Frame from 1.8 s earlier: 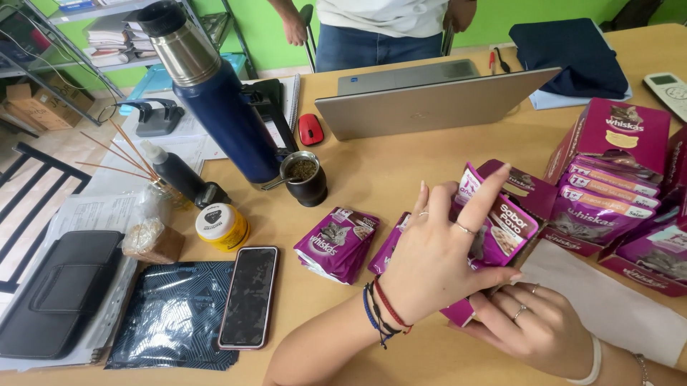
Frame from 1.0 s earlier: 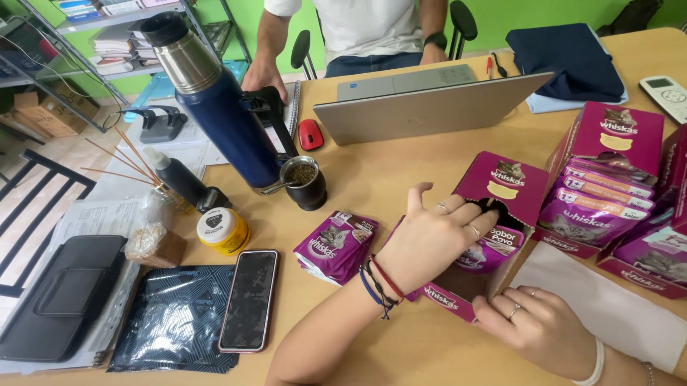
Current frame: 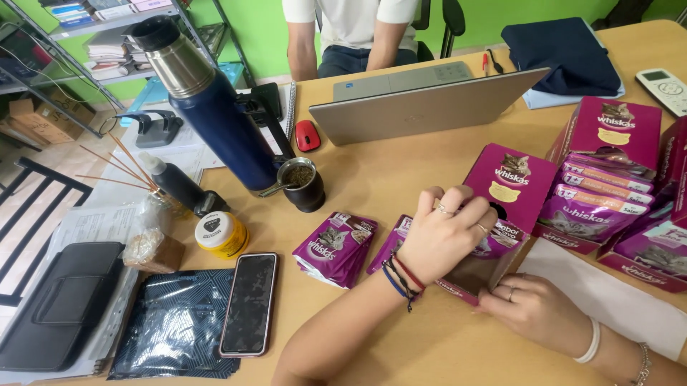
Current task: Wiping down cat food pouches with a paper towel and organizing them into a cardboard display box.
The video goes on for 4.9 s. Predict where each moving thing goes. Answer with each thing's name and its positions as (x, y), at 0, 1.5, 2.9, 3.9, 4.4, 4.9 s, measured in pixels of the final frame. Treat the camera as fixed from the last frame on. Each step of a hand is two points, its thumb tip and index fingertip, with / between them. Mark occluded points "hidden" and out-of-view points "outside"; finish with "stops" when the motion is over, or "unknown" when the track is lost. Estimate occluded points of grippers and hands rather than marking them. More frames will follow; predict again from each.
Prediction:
magenta Whiskas display box: (498, 220) (495, 218) (487, 220) (486, 213) (486, 213) (481, 218)
purple Whiskas pouch: (494, 240) (482, 235) (480, 226) stops
purple Whiskas pouch: (393, 244) (393, 244) (412, 260) (457, 260) (472, 258) (464, 257)
left hand: (480, 211)/(484, 213) (489, 206)/(479, 180) (424, 256)/(389, 225) (435, 236)/(421, 234) (458, 240)/(444, 237) (456, 273)/(437, 191)
right hand: (476, 307)/(487, 300) (477, 301)/(499, 304) (482, 304)/(506, 306) (492, 306)/(502, 275) (492, 249)/(503, 237) (478, 249)/(488, 244)

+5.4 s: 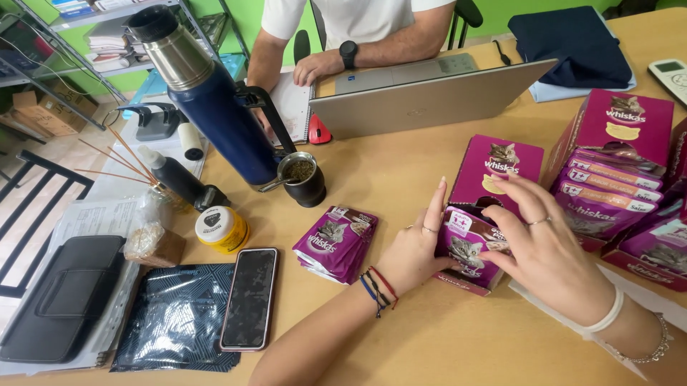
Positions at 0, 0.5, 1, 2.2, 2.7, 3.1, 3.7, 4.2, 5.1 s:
purple Whiskas pouch: (471, 247) (472, 240) (474, 233) (472, 233) (473, 233) (471, 232) hidden hidden hidden
purple Whiskas pouch: (336, 241) (336, 241) (336, 241) (343, 247) (346, 242) (385, 249) (478, 243) (478, 239) (469, 244)
left hand: (456, 268)/(443, 182) (462, 257)/(459, 195) (438, 231)/(458, 190) (366, 247)/(332, 178) (363, 247)/(333, 175) (402, 273)/(391, 180) (491, 274)/(455, 198) (464, 267)/(428, 177) (456, 260)/(437, 193)
right hand: (481, 256)/(488, 216) (486, 253)/(487, 216) (487, 227)/(492, 213) (480, 227)/(491, 204) (479, 227)/(489, 203) (470, 246)/(482, 213) (478, 252)/(496, 245) (500, 237)/(521, 234) (495, 242)/(501, 245)

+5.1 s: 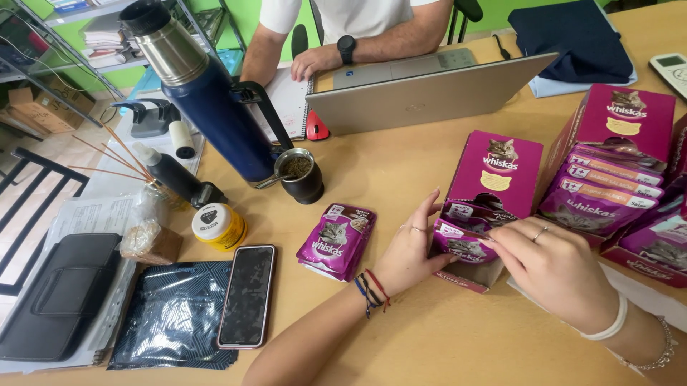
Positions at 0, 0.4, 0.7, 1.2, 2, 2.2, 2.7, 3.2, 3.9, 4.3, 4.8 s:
purple Whiskas pouch: (336, 240) (336, 240) (336, 240) (336, 240) (336, 240) (336, 240) (336, 240) (344, 245) (352, 235) (350, 272) (416, 266)
left hand: (455, 258)/(436, 190) (452, 254)/(435, 193) (452, 251)/(440, 199) (447, 246)/(441, 202) (441, 251)/(430, 207) (396, 234)/(378, 190) (377, 238)/(351, 206) (370, 239)/(345, 193) (390, 237)/(372, 163) (428, 260)/(410, 182) (474, 286)/(458, 224)
right hand: (494, 239)/(501, 243) (501, 235)/(499, 236) (504, 230)/(494, 225) (504, 218)/(498, 209) (492, 224)/(495, 204) (489, 225)/(496, 201) (488, 229)/(501, 199) (489, 229)/(502, 201) (481, 239)/(493, 219) (469, 259)/(477, 230) (477, 261)/(480, 238)

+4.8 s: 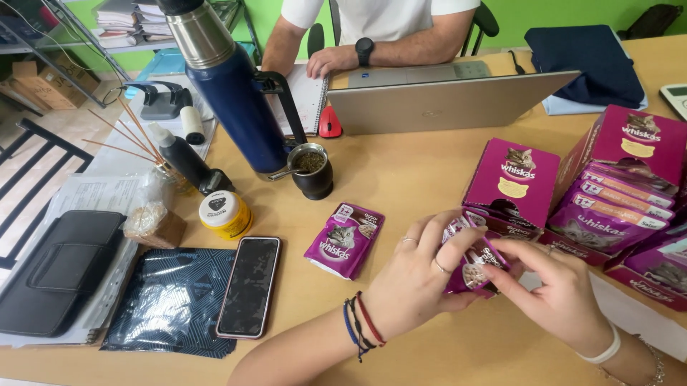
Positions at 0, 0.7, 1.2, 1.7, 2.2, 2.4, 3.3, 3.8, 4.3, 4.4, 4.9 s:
purple Whiskas pouch: (469, 257) (482, 244) (497, 234) (489, 241) (485, 246) (484, 248) (483, 251) (481, 252) (482, 253) (482, 253) (476, 256)
purple Whiskas pouch: (345, 239) (345, 239) (345, 239) (345, 239) (345, 239) (345, 239) (345, 239) (366, 241) (377, 229) (388, 225) hidden
left hand: (486, 292)/(478, 229) (489, 281)/(467, 208) (458, 247)/(447, 218) (460, 257)/(447, 218) (458, 263)/(447, 222) (457, 264)/(447, 223) (395, 239)/(367, 199) (375, 253)/(353, 195) (375, 244)/(354, 189) (381, 243)/(359, 186) (441, 279)/(416, 209)
right hand: (489, 268)/(493, 246) (528, 247)/(531, 236) (551, 231)/(554, 222) (527, 242)/(531, 235) (517, 244)/(522, 240) (514, 244)/(522, 244) (507, 254)/(525, 241) (510, 251)/(529, 239) (516, 248)/(536, 238) (519, 244)/(538, 239) (500, 259)/(502, 253)

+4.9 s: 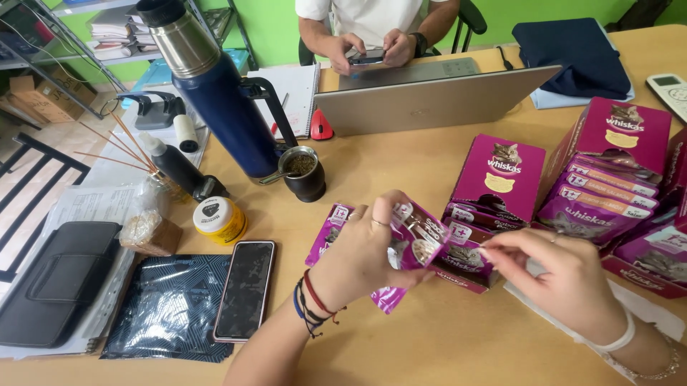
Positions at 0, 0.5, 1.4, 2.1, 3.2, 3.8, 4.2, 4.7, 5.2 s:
purple Whiskas pouch: (408, 249) (446, 267) (480, 236) (469, 252) (466, 258) (466, 258) (467, 258) (465, 259) hidden
purple Whiskas pouch: (328, 236) (328, 236) (328, 236) (328, 236) (328, 236) (353, 243) (355, 249) (379, 236) (456, 281)
left hand: (431, 276)/(404, 207) (458, 294)/(440, 225) (457, 265)/(436, 206) (458, 276)/(440, 214) (398, 246)/(369, 199) (373, 253)/(339, 198) (374, 263)/(346, 204) (387, 231)/(365, 219) (436, 265)/(411, 245)
right hand: (489, 254)/(491, 248) (463, 266)/(467, 268) (527, 237)/(527, 228) (503, 254)/(511, 249) (493, 260)/(508, 256) (497, 262)/(505, 248) (500, 260)/(507, 247) (499, 259)/(514, 239) (447, 321)/(452, 297)

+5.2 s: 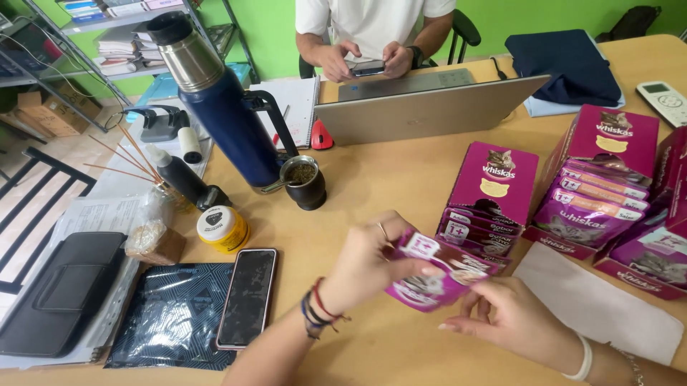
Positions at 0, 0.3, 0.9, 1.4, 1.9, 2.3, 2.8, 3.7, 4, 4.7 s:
magenta Whiskas display box: (485, 214) (485, 214) (488, 213) (484, 211) (480, 208) (478, 209) (477, 208) (476, 210) (473, 208) (472, 206)
purple Whiskas pouch: (436, 273) (471, 276) (481, 262) (480, 243) (475, 239) (475, 239) (470, 235) (468, 242) (465, 239) (470, 247)
left hand: (434, 270)/(409, 251) (446, 269)/(433, 245) (449, 276)/(443, 219) (450, 272)/(439, 219) (449, 270)/(436, 219) (450, 269)/(435, 222) (451, 259)/(432, 225) (447, 259)/(439, 247) (443, 257)/(434, 253) (442, 258)/(445, 250)
right hand: (447, 327)/(452, 303) (468, 302)/(503, 310) (472, 295)/(508, 267) (479, 297)/(529, 240) (475, 284)/(520, 234) (474, 278)/(519, 231) (488, 266)/(516, 241) (484, 274)/(506, 254) (481, 276)/(500, 257) (479, 274)/(505, 263)

